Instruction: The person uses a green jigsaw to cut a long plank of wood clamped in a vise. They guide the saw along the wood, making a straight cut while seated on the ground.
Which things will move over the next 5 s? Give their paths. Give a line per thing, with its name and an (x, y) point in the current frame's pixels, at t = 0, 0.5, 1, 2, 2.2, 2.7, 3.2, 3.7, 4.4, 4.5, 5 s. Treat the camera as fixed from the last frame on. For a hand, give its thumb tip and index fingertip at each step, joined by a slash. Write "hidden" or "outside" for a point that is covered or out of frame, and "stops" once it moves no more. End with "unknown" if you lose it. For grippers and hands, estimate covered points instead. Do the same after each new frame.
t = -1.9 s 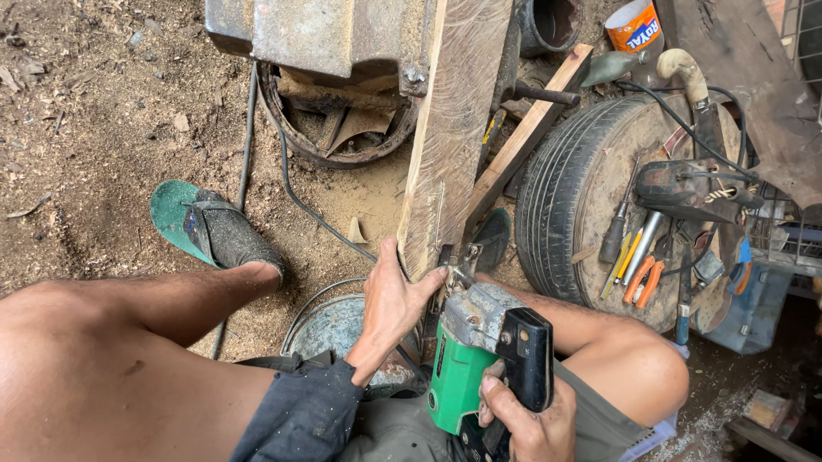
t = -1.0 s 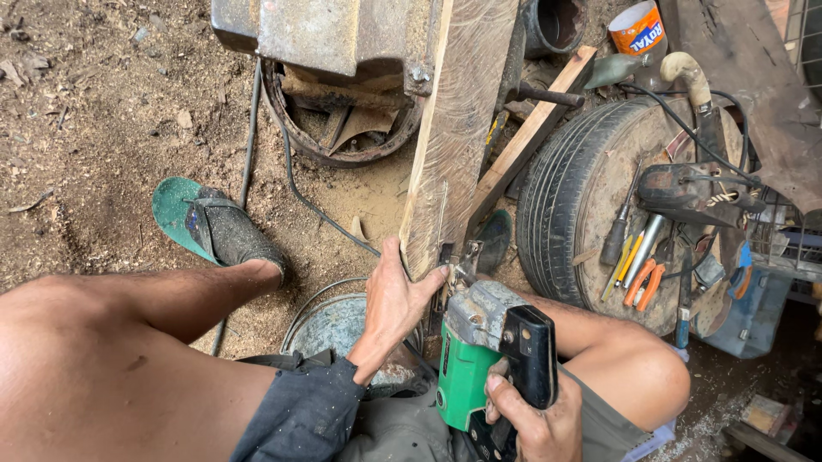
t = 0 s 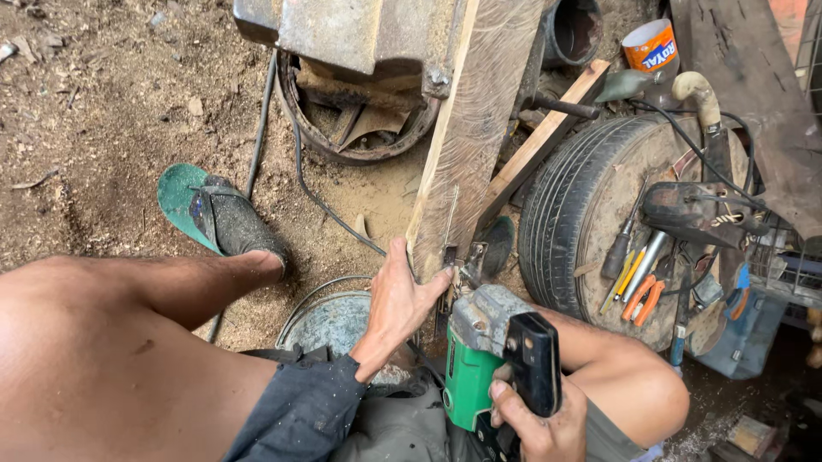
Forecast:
green jigsaw: (496, 357) (499, 356) (500, 354) (502, 350) (502, 349) (502, 344) (535, 377) (666, 400) (608, 420) (587, 410) (583, 386)
left hand: (447, 273)/(413, 247) (447, 272)/(414, 246) (446, 272)/(413, 246) (444, 271)/(411, 249) (445, 271)/(411, 248) (445, 268)/(411, 245) (432, 252)/(406, 236) (407, 219)/(410, 224) (397, 220)/(404, 220) (399, 224)/(408, 214) (400, 228)/(365, 205)
right hand: (502, 387)/(501, 376) (505, 386)/(504, 377) (504, 383)/(504, 376) (508, 380)/(508, 378) (509, 380)/(510, 379) (510, 377)/(513, 373) (565, 410)/(567, 389) (633, 432)/(637, 409) outside/(625, 437) outside/(621, 406) (600, 409)/(604, 386)

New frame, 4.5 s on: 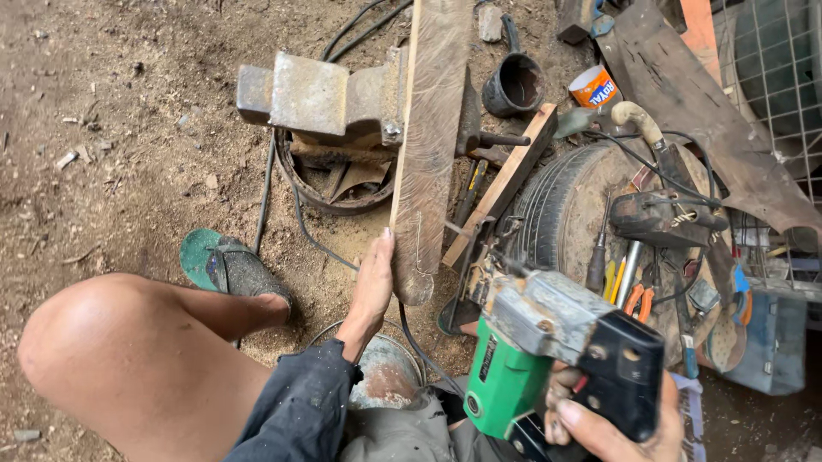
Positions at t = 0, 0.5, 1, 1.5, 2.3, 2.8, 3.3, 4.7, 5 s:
green jigsaw: (555, 355) (560, 347) (446, 242) (412, 260) stops
metal vise handle: (515, 141) (515, 141) (515, 141) (515, 141) (515, 141) (499, 131) (491, 125) stops
left hand: (385, 233)/(395, 229) (385, 235)/(356, 223) (372, 237)/(375, 242) (373, 231)/(370, 244) (384, 210)/(383, 229) (345, 252)/(336, 250) (338, 253)/(331, 252) (363, 238)/(367, 246) (365, 222)/(371, 235)
right hand: (573, 408)/(592, 355) (582, 369)/(585, 350) (456, 262)/(452, 248) (410, 280)/(411, 268) (453, 209)/(455, 203) (431, 146)/(433, 144) (432, 147)/(432, 152) (455, 202)/(469, 194) (417, 291)/(424, 305)

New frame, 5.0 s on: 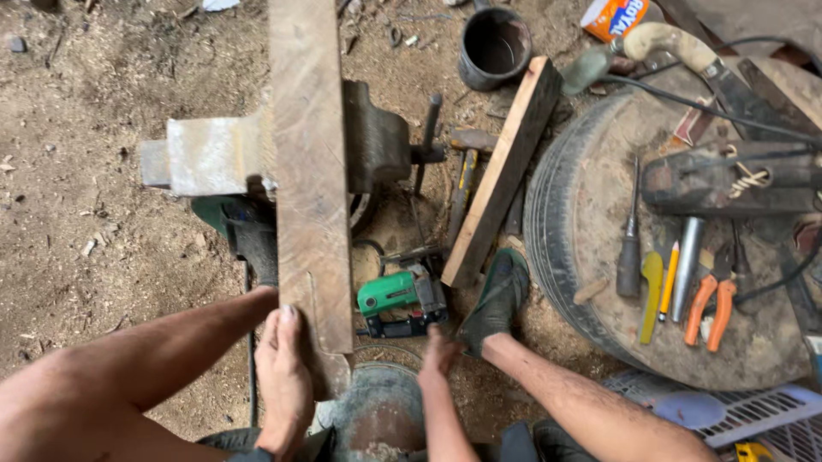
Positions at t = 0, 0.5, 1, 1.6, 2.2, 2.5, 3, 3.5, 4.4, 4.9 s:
green jigsaw: (402, 302) (400, 307) (460, 433) outside (373, 420) (379, 417) (384, 416) (377, 418) (372, 431) (368, 421)
left hand: (291, 314)/(310, 319) (272, 316)/(300, 306) (304, 322)/(334, 313) (292, 348)/(335, 329) (314, 344)/(350, 350) (308, 347)/(339, 354) (310, 347)/(337, 351) (314, 350)/(342, 352) (311, 348)/(340, 347) (307, 348)/(338, 343)
right hand: (433, 323)/(449, 332) (416, 316)/(412, 305) (483, 425)/(488, 407) outside outside/(463, 440) outside/(470, 452) outside outside outside outside

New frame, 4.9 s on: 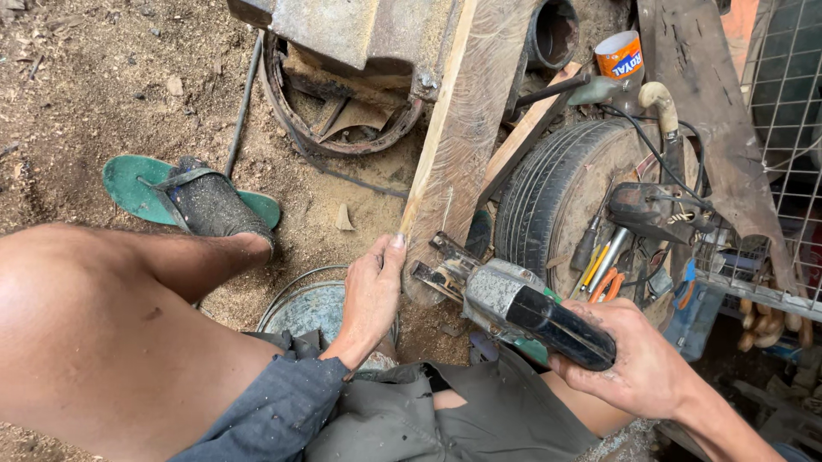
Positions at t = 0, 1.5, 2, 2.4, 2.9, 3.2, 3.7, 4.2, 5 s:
green jigsaw: (519, 308) (505, 323) (499, 334) (505, 319) (491, 330) (480, 315) (487, 278) (500, 262) (514, 260)
left hand: (397, 235)/(400, 241) (395, 236)/(404, 247) (395, 233)/(400, 240) (394, 234)/(400, 242) (393, 235)/(400, 245) (401, 236)/(402, 236) (418, 228)/(402, 217) (425, 220)/(407, 208) (435, 233)/(395, 206)
right hand: (562, 370)/(562, 357) (534, 371)/(534, 352) (519, 374)/(521, 357) (529, 370)/(529, 355) (510, 361)/(507, 352) (498, 334)/(493, 327) (507, 295)/(505, 290) (518, 282)/(515, 278) (532, 283)/(533, 292)

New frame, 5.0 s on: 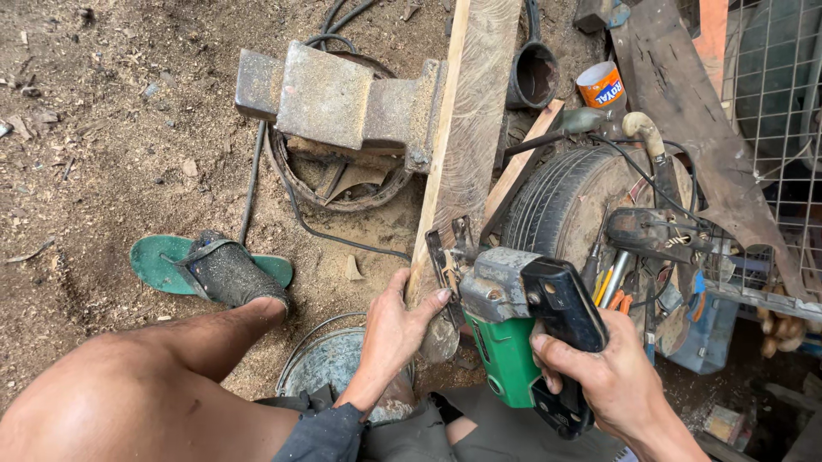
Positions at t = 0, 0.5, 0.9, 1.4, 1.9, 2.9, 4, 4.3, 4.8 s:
green jigsaw: (520, 321) (519, 318) (523, 316) (517, 306) (519, 316) (513, 301) (518, 289) (518, 286) (519, 280)
left hand: (446, 293)/(408, 267) (446, 294)/(416, 268) (445, 294)/(416, 274) (448, 289)/(411, 269) (420, 280)/(416, 271) (444, 282)/(413, 266) (447, 279)/(411, 274) stops
right hand: (538, 343)/(541, 349) (539, 340)/(538, 344) (541, 338)/(545, 343) (541, 337)/(547, 338) (531, 343)/(537, 343) (531, 325)/(538, 331) (548, 326)/(553, 324) (549, 323)/(552, 318) (561, 322)/(553, 303)

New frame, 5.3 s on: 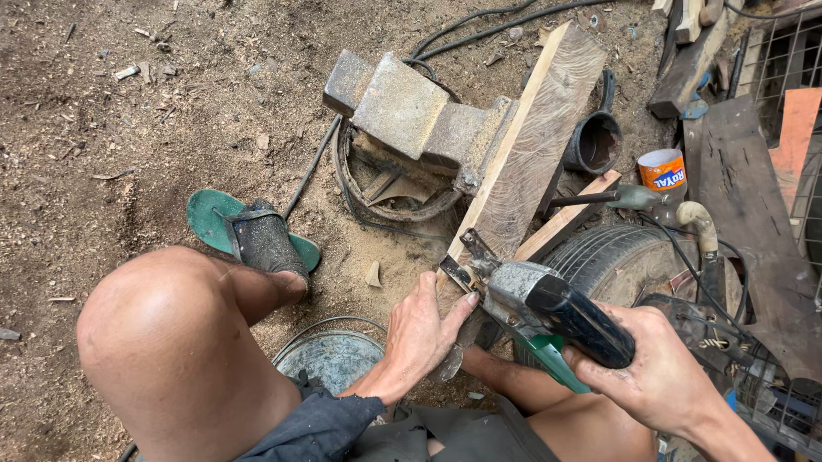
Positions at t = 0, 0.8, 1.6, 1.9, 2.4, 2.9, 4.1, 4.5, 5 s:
green jigsaw: (542, 312) (541, 304) (536, 306) (534, 308) (528, 313) (525, 317) (521, 321) (523, 314) (534, 425)
small shaped wood piece: hidden hidden hidden hidden hidden hidden (444, 322) (424, 317) (299, 269)
left hand: (469, 297)/(439, 281) (469, 294)/(437, 277) (465, 291)/(436, 274) (465, 294)/(435, 278) (460, 292)/(437, 284) (458, 289)/(436, 288) (451, 286)/(436, 292) (415, 283)/(423, 275) (287, 240)/(294, 250)
right hand: (579, 364)/(569, 341) (580, 358)/(579, 339) (578, 360)/(569, 336) (570, 358)/(565, 342) (556, 353)/(559, 346) (549, 352)/(551, 349) (540, 352)/(543, 358) (548, 342)/(548, 338) outside/(559, 430)

